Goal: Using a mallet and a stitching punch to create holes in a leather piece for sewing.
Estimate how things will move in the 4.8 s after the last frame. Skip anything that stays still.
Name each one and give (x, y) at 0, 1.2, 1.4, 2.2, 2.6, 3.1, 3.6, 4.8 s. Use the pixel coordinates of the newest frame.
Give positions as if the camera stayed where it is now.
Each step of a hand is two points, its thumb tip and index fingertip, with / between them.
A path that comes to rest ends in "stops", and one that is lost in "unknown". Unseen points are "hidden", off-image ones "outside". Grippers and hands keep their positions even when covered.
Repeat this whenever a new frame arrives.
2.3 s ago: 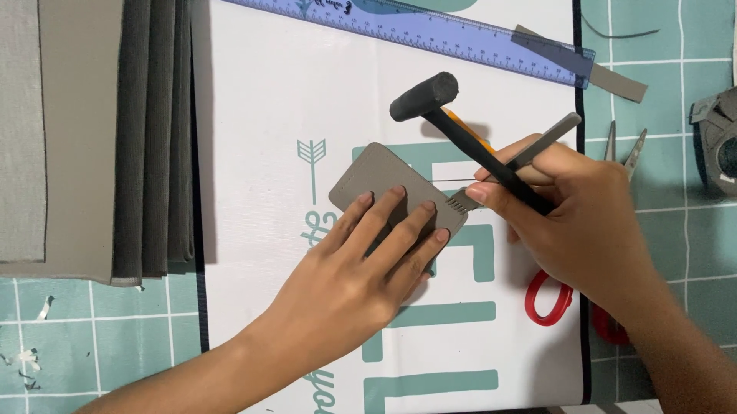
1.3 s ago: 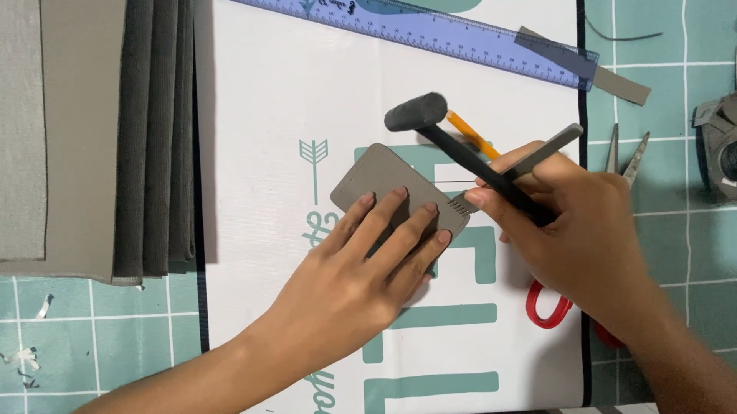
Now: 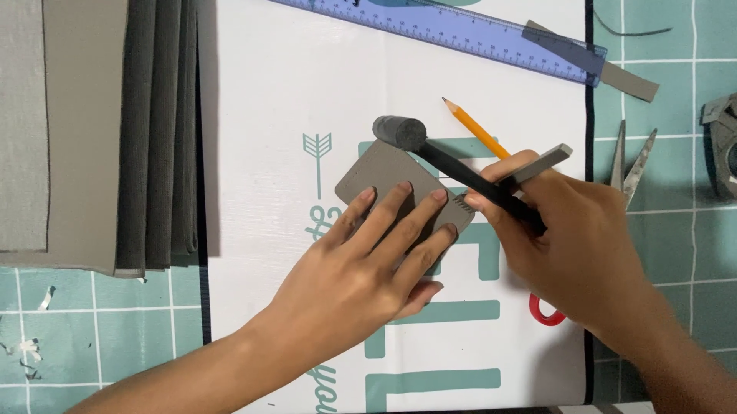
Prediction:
black mallet: (447, 164) (433, 175) (433, 172) (432, 177) (443, 190) (468, 211) (715, 169) (616, 169)
metal stitching punch: (515, 179) (512, 181) (512, 180) (513, 187) (508, 194) (514, 189) (501, 192) (484, 205)
left hand: (439, 273)/(441, 227) (438, 274)/(445, 225) (436, 273)/(440, 229) (438, 274)/(443, 224) (471, 255)/(463, 223) (536, 209)/(529, 212) (505, 213)/(487, 200) (481, 226)/(486, 201)
right hand: (477, 202)/(503, 208) (474, 205)/(497, 204) (475, 205)/(506, 214) (478, 202)/(499, 211) (491, 214)/(516, 230) (475, 218)/(513, 224) (684, 247)/(652, 229) (638, 265)/(645, 253)

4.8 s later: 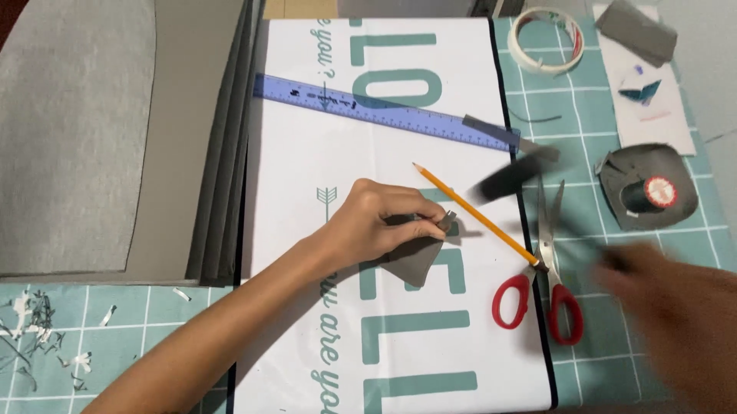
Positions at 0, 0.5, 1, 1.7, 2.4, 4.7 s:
black mallet: (547, 205) (572, 199) (513, 208) (504, 204) (495, 193) (516, 218)
right hand: (575, 273)/(581, 266) (626, 266)/(621, 268) (610, 219)/(665, 229) (589, 215)/(614, 207) (629, 209)/(628, 205) (582, 282)/(586, 272)

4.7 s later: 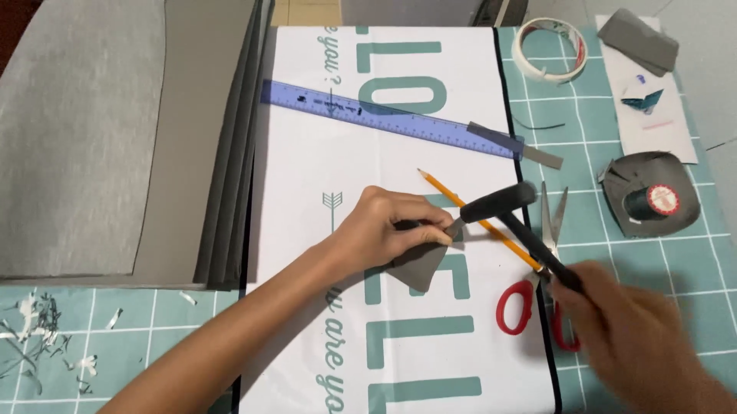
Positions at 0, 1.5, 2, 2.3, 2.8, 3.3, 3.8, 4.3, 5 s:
black mallet: (518, 230) (487, 159) (460, 171) (443, 176) (434, 176) (437, 176) (437, 176) (423, 185) (417, 201)
metal stitching punch: (454, 228) (514, 193) (498, 201) (479, 202) (469, 203) (470, 203) (471, 203) (468, 204) (465, 210)
gray rounded leather piece: (417, 259) (395, 244) (406, 258) (415, 267) stops
left hand: (449, 243)/(453, 227) (447, 295)/(432, 247) (445, 313)/(433, 259) (456, 326)/(435, 271) (450, 317)/(436, 271) (447, 312)/(434, 272) (446, 313)/(433, 273) (447, 313)/(434, 271) (439, 303)/(433, 271)
right hand: (585, 295)/(588, 286) (484, 205)/(494, 193) (467, 212)/(484, 203) (453, 215)/(465, 207) (444, 215)/(456, 210) (448, 214)/(456, 214) (448, 214)/(456, 214) (440, 219)/(454, 214) (440, 225)/(456, 225)

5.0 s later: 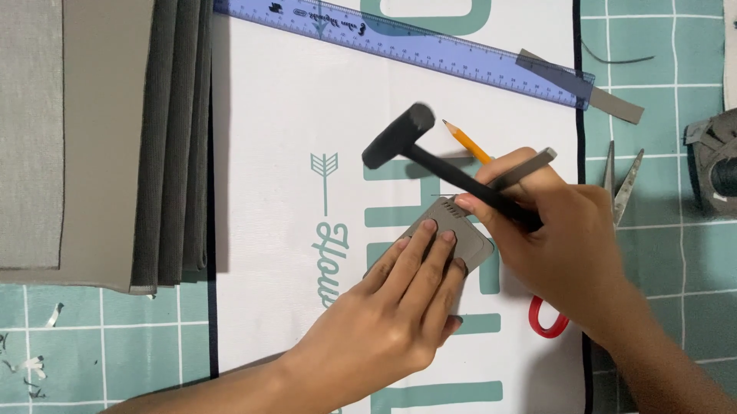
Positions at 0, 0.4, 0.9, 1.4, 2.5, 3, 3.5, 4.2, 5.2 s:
black mallet: (435, 166) (458, 141) (464, 137) (468, 132) (443, 159) (409, 219) (403, 213) (399, 219) (482, 120)
metal stitching punch: (502, 181) (509, 174) (511, 172) (512, 171) (502, 180) (484, 199) (471, 187) (462, 194) (463, 177)
gray rounded leather piece: (428, 255) (428, 255) (428, 255) (428, 255) (428, 255) (388, 232) (382, 198) (385, 186) (421, 169)
left hand: (460, 307)/(454, 263) (448, 292)/(454, 263) (451, 295)/(454, 264) (451, 296)/(452, 264) (452, 295)/(452, 264) (391, 252)/(407, 257) (349, 246)/(393, 222) (318, 208)/(343, 178) (462, 198)/(458, 181)
right hand: (465, 199)/(486, 199) (471, 189)/(484, 189) (474, 186)/(487, 186) (476, 186)/(489, 184) (465, 197)/(485, 190) (454, 212)/(465, 208) (430, 217)/(449, 202) (429, 210)/(449, 210) (447, 201)/(495, 200)

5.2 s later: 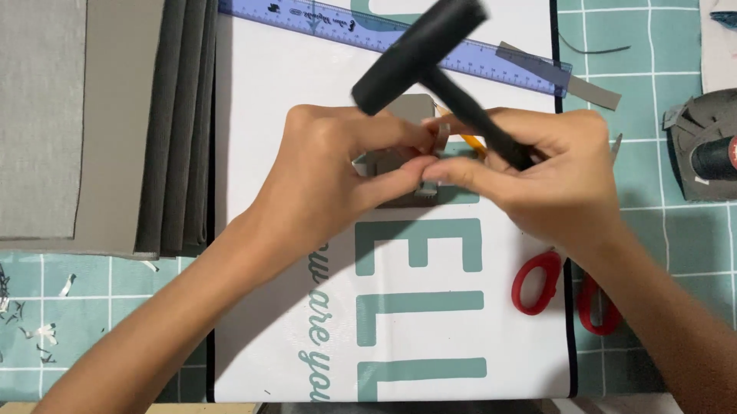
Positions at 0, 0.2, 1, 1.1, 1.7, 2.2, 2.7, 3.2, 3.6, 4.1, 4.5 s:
black mallet: (454, 97) (431, 102) (410, 145) (408, 154) (402, 164) (402, 167) (393, 186) (387, 199) (388, 208) (391, 201) (398, 197)
metal stitching punch: (438, 149) (438, 153) (453, 149) (452, 154) (453, 162) (453, 164) (450, 175) (444, 186) (444, 192) (449, 188) (455, 185)
left hand: (436, 168)/(432, 152) (412, 194)/(412, 170) (386, 224)/(396, 194) (386, 223)/(396, 194) (384, 220)/(398, 191) (385, 220)/(398, 201) (383, 223)/(399, 199) (378, 223)/(388, 190) (387, 220)/(396, 184) (394, 231)/(403, 199) (389, 230)/(408, 198)
right hand: (425, 173)/(469, 172) (430, 163)/(455, 168) (433, 179)/(436, 166) (435, 183)/(436, 172) (434, 189)/(440, 166) (440, 192)/(441, 173) (449, 190)/(436, 180) (457, 191)/(431, 189) (463, 193)/(435, 195) (463, 188)/(442, 192) (461, 192)/(440, 185)

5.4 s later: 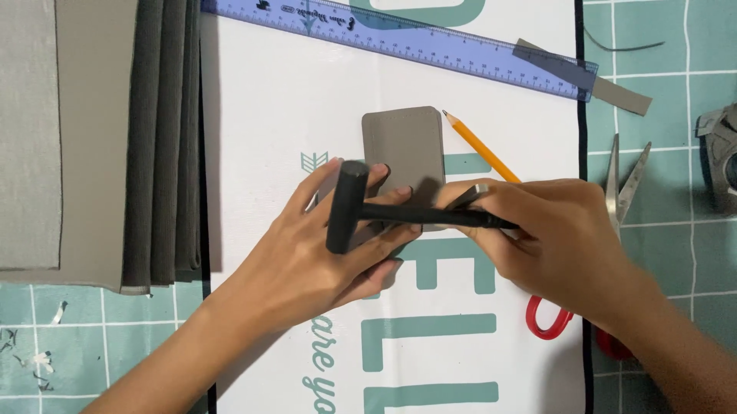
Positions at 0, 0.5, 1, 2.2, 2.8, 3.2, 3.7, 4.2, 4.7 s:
black mallet: (398, 214) (396, 216) (389, 224) (398, 219) (409, 207) (394, 219) (388, 226) (391, 233) (417, 236)
metal stitching punch: (458, 202) (458, 205) (449, 211) (464, 209) (473, 199) (459, 210) (456, 211) (457, 216) (456, 209)
left hand: (395, 259)/(412, 226) (394, 261)/(412, 226) (386, 220)/(401, 181) (400, 258)/(404, 233) (393, 255)/(406, 228) (392, 259)/(406, 231) (379, 207)/(398, 176) (437, 211)/(459, 204) (448, 232)/(444, 215)
right hand: (465, 215)/(477, 222) (477, 214)/(476, 225) (463, 218)/(434, 210) (479, 212)/(466, 219) (491, 209)/(454, 199) (488, 213)/(464, 220) (475, 211)/(443, 216) (476, 222)/(475, 225) (456, 249)/(450, 214)

